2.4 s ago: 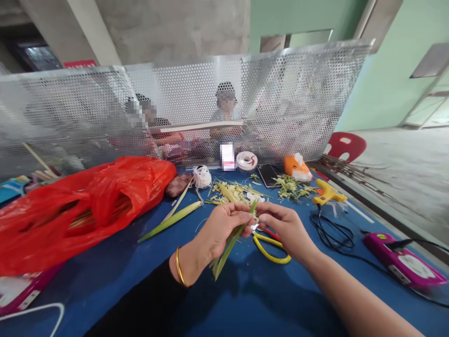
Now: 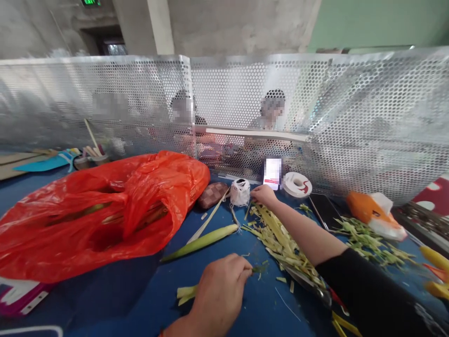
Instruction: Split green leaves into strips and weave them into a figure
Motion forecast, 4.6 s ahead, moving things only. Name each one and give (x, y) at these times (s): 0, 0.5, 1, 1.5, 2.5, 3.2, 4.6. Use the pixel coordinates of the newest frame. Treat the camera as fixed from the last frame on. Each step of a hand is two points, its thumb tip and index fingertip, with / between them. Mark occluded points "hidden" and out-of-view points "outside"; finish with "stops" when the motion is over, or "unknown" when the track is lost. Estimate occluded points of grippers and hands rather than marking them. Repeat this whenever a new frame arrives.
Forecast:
split green leaf strips: (191, 292) (194, 293) (195, 294) (194, 295) (225, 327) outside outside
scissors with red and yellow handles: (327, 300) (327, 300) (327, 300) (327, 300) (327, 300) (330, 297) (268, 287)
length of white thread: hidden hidden (258, 181) (260, 168) (256, 259) (218, 292) (214, 295)
left hand: (246, 269)/(252, 283) (248, 274)/(254, 286) (250, 277)/(255, 288) (251, 278)/(256, 287) (245, 261)/(250, 266) (207, 293)/(212, 291) (204, 290)/(209, 292)

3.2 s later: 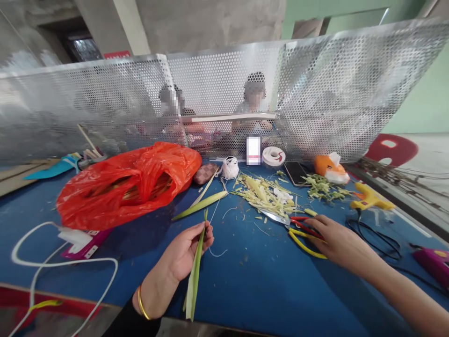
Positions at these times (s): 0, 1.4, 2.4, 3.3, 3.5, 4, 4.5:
split green leaf strips: (196, 265) (193, 263) (207, 235) (194, 241) (195, 238) (209, 230) (233, 206)
scissors with red and yellow handles: (290, 224) (242, 215) hidden (297, 221) (295, 218) (291, 211) (299, 203)
length of white thread: (212, 225) (210, 226) (229, 224) (212, 219) (212, 217) (226, 216) (239, 199)
pale narrow leaf offcut: hidden (298, 260) hidden (303, 262) (303, 262) (298, 228) (297, 228)
left hand: (205, 226)/(208, 224) (203, 225)/(206, 224) (220, 201)/(224, 203) (207, 210)/(207, 211) (207, 208)/(208, 209) (224, 199)/(224, 201) (245, 178)/(250, 179)
right hand: (310, 233)/(302, 228) (236, 219)/(239, 222) unknown

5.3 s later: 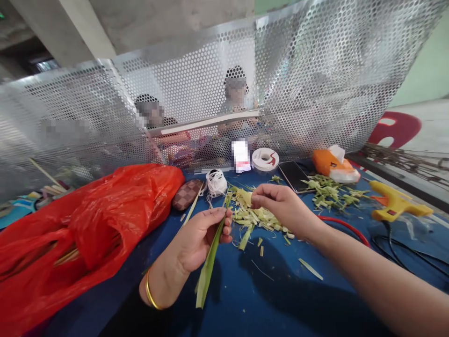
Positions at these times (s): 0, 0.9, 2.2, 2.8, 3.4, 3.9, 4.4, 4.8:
split green leaf strips: (212, 254) (217, 255) (215, 255) (217, 248) (222, 255) (219, 253) (238, 214) (244, 223)
length of white thread: (239, 211) (237, 219) (236, 222) (240, 204) (237, 212) (241, 209) (240, 212) (243, 217)
left hand: (226, 213)/(231, 214) (231, 216)/(236, 218) (230, 216)/(236, 217) (223, 210)/(229, 209) (235, 216)/(239, 219) (236, 214)/(239, 215) (231, 216)/(237, 218) (238, 226)/(245, 226)
right hand: (249, 200)/(250, 206) (241, 220)/(242, 226) (236, 219)/(238, 225) (249, 198)/(253, 208) (246, 209)/(250, 219) (244, 210)/(252, 219) (248, 213)/(253, 220) (249, 212)/(252, 219)

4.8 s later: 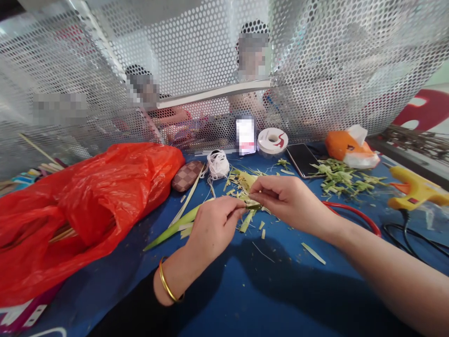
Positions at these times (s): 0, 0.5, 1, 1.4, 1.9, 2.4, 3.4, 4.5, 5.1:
split green leaf strips: (247, 207) (238, 194) (182, 230) (255, 209) (240, 194) (233, 202) (178, 227) (231, 202) (179, 227)
length of white thread: (246, 200) (241, 192) (245, 201) (250, 208) (238, 197) (234, 203) (238, 202) (232, 213) (233, 216)
left hand: (241, 209)/(248, 210) (231, 196)/(237, 197) (238, 206)/(244, 209) (244, 209)/(251, 215) (234, 198)/(240, 203) (232, 197)/(239, 201) (236, 204)/(241, 208) (230, 195)/(236, 198) (233, 202)/(239, 208)
right hand: (254, 195)/(257, 203) (248, 192)/(251, 202) (253, 205)/(249, 215) (247, 200)/(254, 206) (243, 196)/(251, 207) (246, 218)/(237, 227) (248, 205)/(248, 219) (244, 216)/(238, 226) (242, 215)/(236, 228)

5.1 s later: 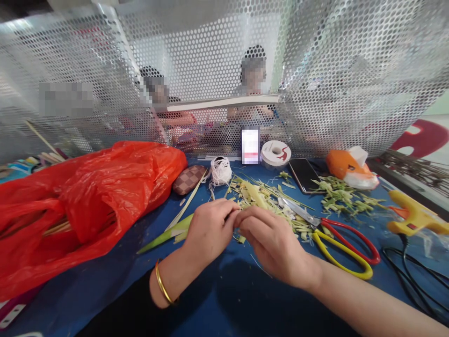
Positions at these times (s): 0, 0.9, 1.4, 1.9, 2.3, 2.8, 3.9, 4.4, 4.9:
split green leaf strips: (181, 231) (234, 205) (236, 210) (187, 222) (244, 208) (235, 213) (233, 320) outside outside
length of white thread: (236, 225) (238, 211) (239, 213) (252, 214) (241, 215) (233, 224) (258, 276) (270, 301) (267, 303)
left hand: (237, 211)/(242, 217) (233, 201)/(238, 204) (235, 206)/(240, 212) (247, 226)/(251, 234) (240, 206)/(243, 212) (240, 205)/(243, 209) (262, 252)/(258, 254) (270, 306)/(277, 298) (257, 306)/(261, 306)
right hand: (246, 225)/(240, 238) (247, 220)/(246, 230) (250, 233)/(238, 244) (257, 201)/(260, 213) (248, 209)/(250, 220) (251, 225)/(246, 233) (262, 267)/(271, 291) (292, 330)/outside (288, 314)/outside

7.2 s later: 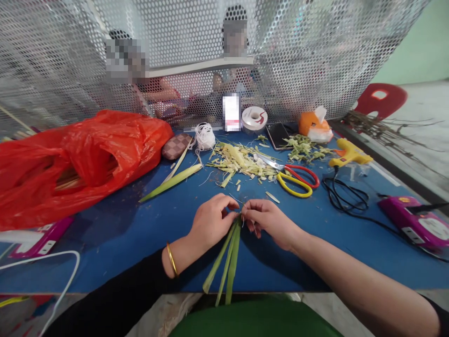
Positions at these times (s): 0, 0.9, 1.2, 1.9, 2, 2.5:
split green leaf strips: (230, 256) (230, 247) (229, 245) (226, 245) (225, 247) (224, 250)
length of white thread: (241, 216) (242, 208) (239, 205) (231, 205) stops
left hand: (234, 214)/(238, 211) (238, 209)/(237, 212) (234, 204)/(233, 208) (229, 204)/(229, 207) stops
right hand: (244, 215)/(245, 218) (244, 200)/(250, 211) (246, 206)/(247, 216) (242, 220)/(239, 229) stops

